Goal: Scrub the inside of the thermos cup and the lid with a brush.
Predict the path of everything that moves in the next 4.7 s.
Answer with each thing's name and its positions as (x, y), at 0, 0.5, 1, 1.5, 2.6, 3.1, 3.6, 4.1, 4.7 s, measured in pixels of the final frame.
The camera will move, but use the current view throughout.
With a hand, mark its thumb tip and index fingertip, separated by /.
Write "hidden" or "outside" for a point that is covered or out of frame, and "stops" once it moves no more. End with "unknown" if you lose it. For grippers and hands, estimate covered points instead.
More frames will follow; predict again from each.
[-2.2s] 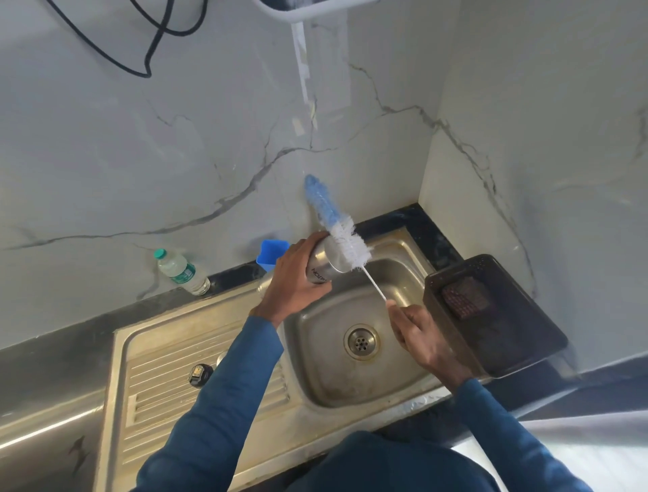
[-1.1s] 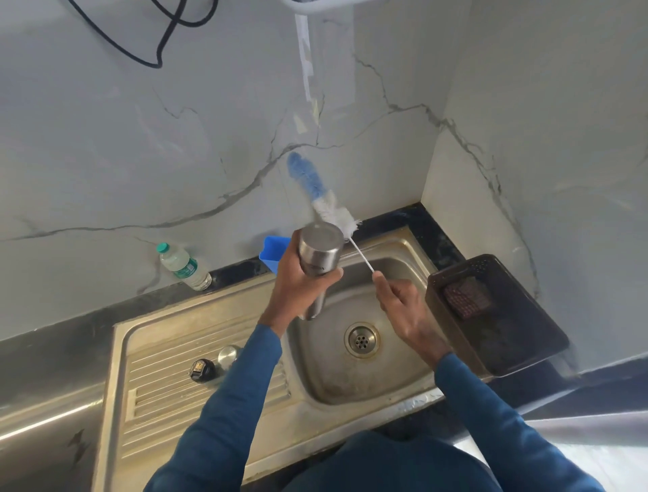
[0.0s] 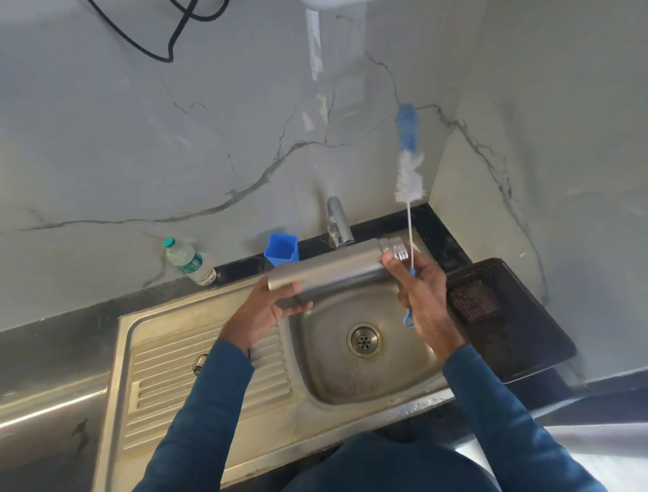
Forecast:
stainless steel thermos flask: (337, 267) (353, 297) (329, 287) (319, 283) (314, 288) (313, 287) (324, 293) stops
blue and white bottle brush: (409, 201) (377, 205) (364, 229) (348, 252) (344, 265) (343, 258) (355, 224) (350, 244) (352, 255)
left hand: (305, 288)/(305, 271) (367, 318)/(352, 277) (348, 291)/(338, 272) (337, 280)/(330, 266) (315, 269)/(323, 274) (317, 261)/(321, 260) (339, 266)/(334, 257) (320, 262)/(334, 266) (317, 262)/(332, 268)
right hand: (389, 257)/(390, 262) (375, 252)/(374, 256) (388, 271)/(390, 300) (375, 295)/(385, 324) (370, 308)/(376, 336) (371, 301)/(379, 329) (378, 268)/(388, 296) (375, 287)/(387, 317) (378, 298)/(389, 327)

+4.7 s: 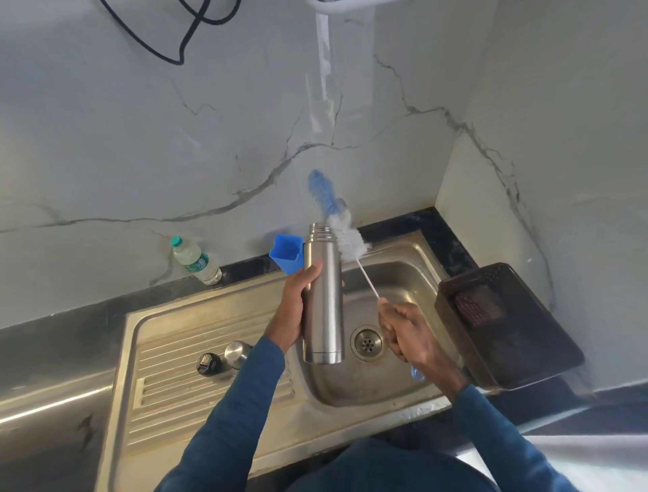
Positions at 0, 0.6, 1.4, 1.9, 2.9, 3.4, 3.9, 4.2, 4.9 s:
stainless steel thermos flask: (323, 295) (317, 292) (321, 292) (310, 293) (299, 308) (282, 329) (232, 316) (227, 314) (254, 305)
blue and white bottle brush: (356, 257) (354, 267) (350, 245) (347, 265) (340, 253) (310, 272) (282, 282) (260, 288) (274, 242)
left hand: (321, 264)/(336, 270) (318, 262)/(330, 268) (319, 266)/(332, 268) (308, 260)/(328, 272) (296, 271)/(321, 275) (282, 289)/(302, 298) (204, 290)/(233, 285) (200, 291)/(221, 283) (214, 300)/(221, 301)
right hand: (381, 300)/(392, 330) (381, 310)/(392, 341) (376, 288)/(386, 316) (376, 307)/(392, 334) (367, 295)/(389, 323) (330, 299)/(339, 329) (287, 344)/(292, 347) (256, 357)/(266, 335) (251, 326)/(278, 316)

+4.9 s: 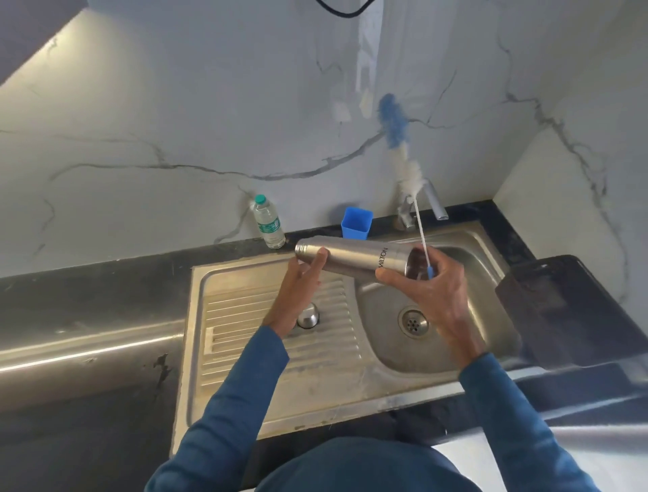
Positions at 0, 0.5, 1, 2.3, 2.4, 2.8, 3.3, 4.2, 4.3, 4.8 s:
stainless steel thermos flask: (360, 260) (366, 257) (339, 272) (336, 285) (337, 286) (337, 287) (341, 283) stops
blue and white bottle brush: (414, 196) (356, 192) (381, 221) (376, 247) (377, 248) (373, 250) (373, 253) (377, 255) (380, 255) (417, 254)
steel thermos cup lid: (308, 317) hidden hidden hidden hidden hidden (313, 312) (314, 318) (319, 329) (394, 302)
left hand: (326, 251)/(319, 255) (362, 283)/(352, 248) (351, 295)/(332, 272) (349, 309)/(329, 282) (349, 309)/(329, 282) (349, 312)/(332, 281) (326, 331)/(309, 297) (313, 334)/(308, 310) (325, 344)/(314, 321) (390, 299)/(392, 302)
right hand: (382, 272)/(404, 267) (355, 270)/(373, 236) (381, 263)/(381, 264) (381, 284)/(380, 288) (381, 285)/(379, 290) (380, 286)/(377, 292) (379, 288)/(377, 295) (385, 289)/(382, 295) (389, 289)/(386, 296) (440, 292)/(430, 290)

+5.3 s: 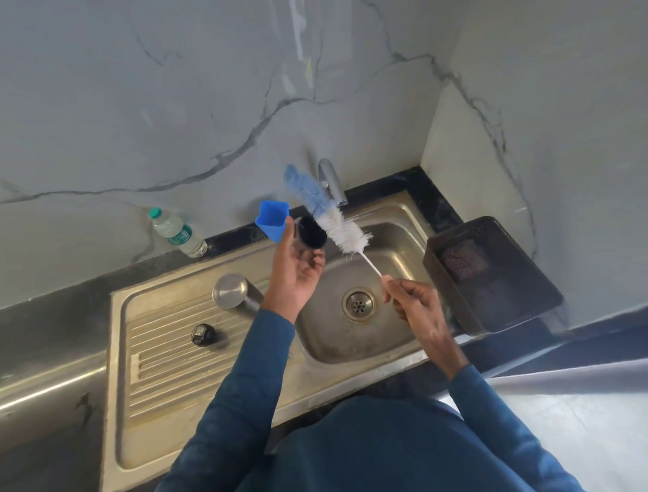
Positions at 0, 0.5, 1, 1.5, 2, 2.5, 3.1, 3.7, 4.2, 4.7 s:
blue and white bottle brush: (358, 249) (378, 267) (378, 259) (397, 245) (420, 240) (399, 255) (394, 252) (387, 249) (382, 257) (383, 258)
steel thermos cup lid: (309, 232) (304, 204) (317, 207) (309, 204) (317, 212) (310, 201) (319, 203) (307, 202) (298, 202) (301, 201)
left hand: (298, 220)/(311, 229) (289, 191)/(313, 202) (309, 193)/(320, 206) (316, 199)/(314, 207) (320, 197)/(325, 218) (308, 194)/(319, 203) (317, 195)/(321, 206) (305, 193)/(308, 205) (306, 202)/(307, 202) (306, 200)/(305, 201)
right hand: (387, 279)/(387, 305) (410, 290)/(411, 316) (412, 283)/(414, 310) (431, 270)/(433, 295) (459, 259)/(458, 276) (433, 279)/(435, 302) (427, 276)/(424, 296) (424, 274)/(417, 278) (420, 279)/(411, 289) (421, 279)/(412, 290)

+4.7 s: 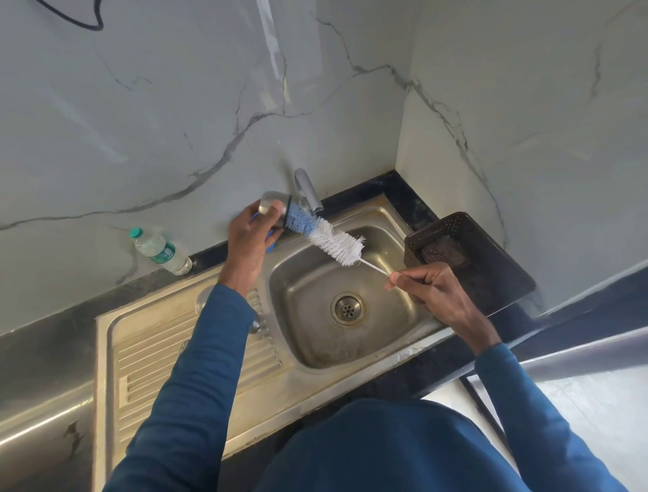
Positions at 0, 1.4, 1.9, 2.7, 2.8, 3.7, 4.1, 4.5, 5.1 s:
blue and white bottle brush: (356, 257) (367, 253) (358, 256) (355, 224) (352, 225) (333, 248) (330, 267) (322, 254) (305, 230)
steel thermos cup lid: (275, 209) (276, 198) (290, 208) (322, 234) (325, 237) (306, 267) (291, 264) (279, 247) (283, 241)
left hand: (279, 207)/(279, 209) (269, 193)/(283, 198) (287, 203)/(293, 211) (320, 225)/(326, 225) (328, 229)/(329, 227) (315, 257)/(313, 251) (292, 254)/(294, 244) (289, 237)/(282, 227) (293, 234)/(286, 224)
right hand: (394, 274)/(387, 285) (402, 271)/(397, 283) (391, 274)/(388, 291) (389, 269)/(372, 257) (390, 266)/(372, 253) (375, 280)/(365, 294) (371, 298)/(368, 319) (363, 283)/(360, 302) (341, 261)/(336, 279)

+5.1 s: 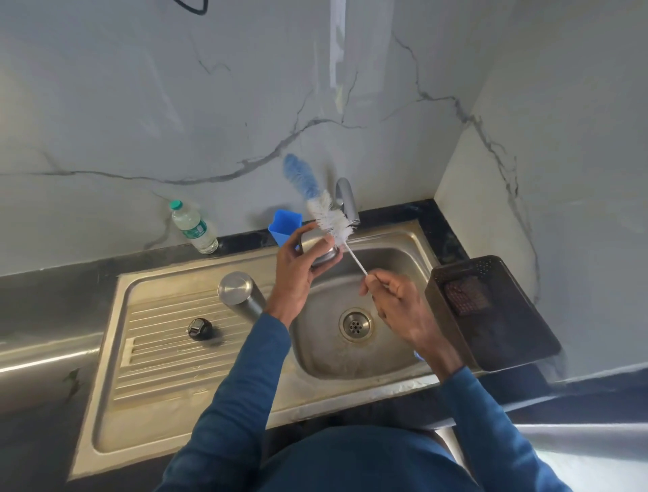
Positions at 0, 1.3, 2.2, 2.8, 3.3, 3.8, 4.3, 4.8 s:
blue and white bottle brush: (343, 239) (337, 237) (340, 259) (342, 239) (346, 243) (347, 242) (345, 245) (348, 233)
steel thermos cup lid: (318, 246) (309, 240) (299, 239) (307, 233) (304, 227) (312, 238) (306, 239) (308, 234)
left hand: (330, 241)/(324, 230) (322, 237)/(316, 229) (313, 233)/(309, 226) (316, 228)/(317, 221) (314, 221)/(313, 217) (324, 230)/(321, 226) (313, 227)/(317, 229) (290, 215)/(322, 227)
right hand: (372, 278)/(363, 295) (366, 274)/(361, 293) (369, 297)/(366, 317) (371, 275)/(367, 294) (375, 280)/(371, 300) (375, 280)/(372, 299) (375, 282)/(370, 300) (376, 272)/(369, 289)

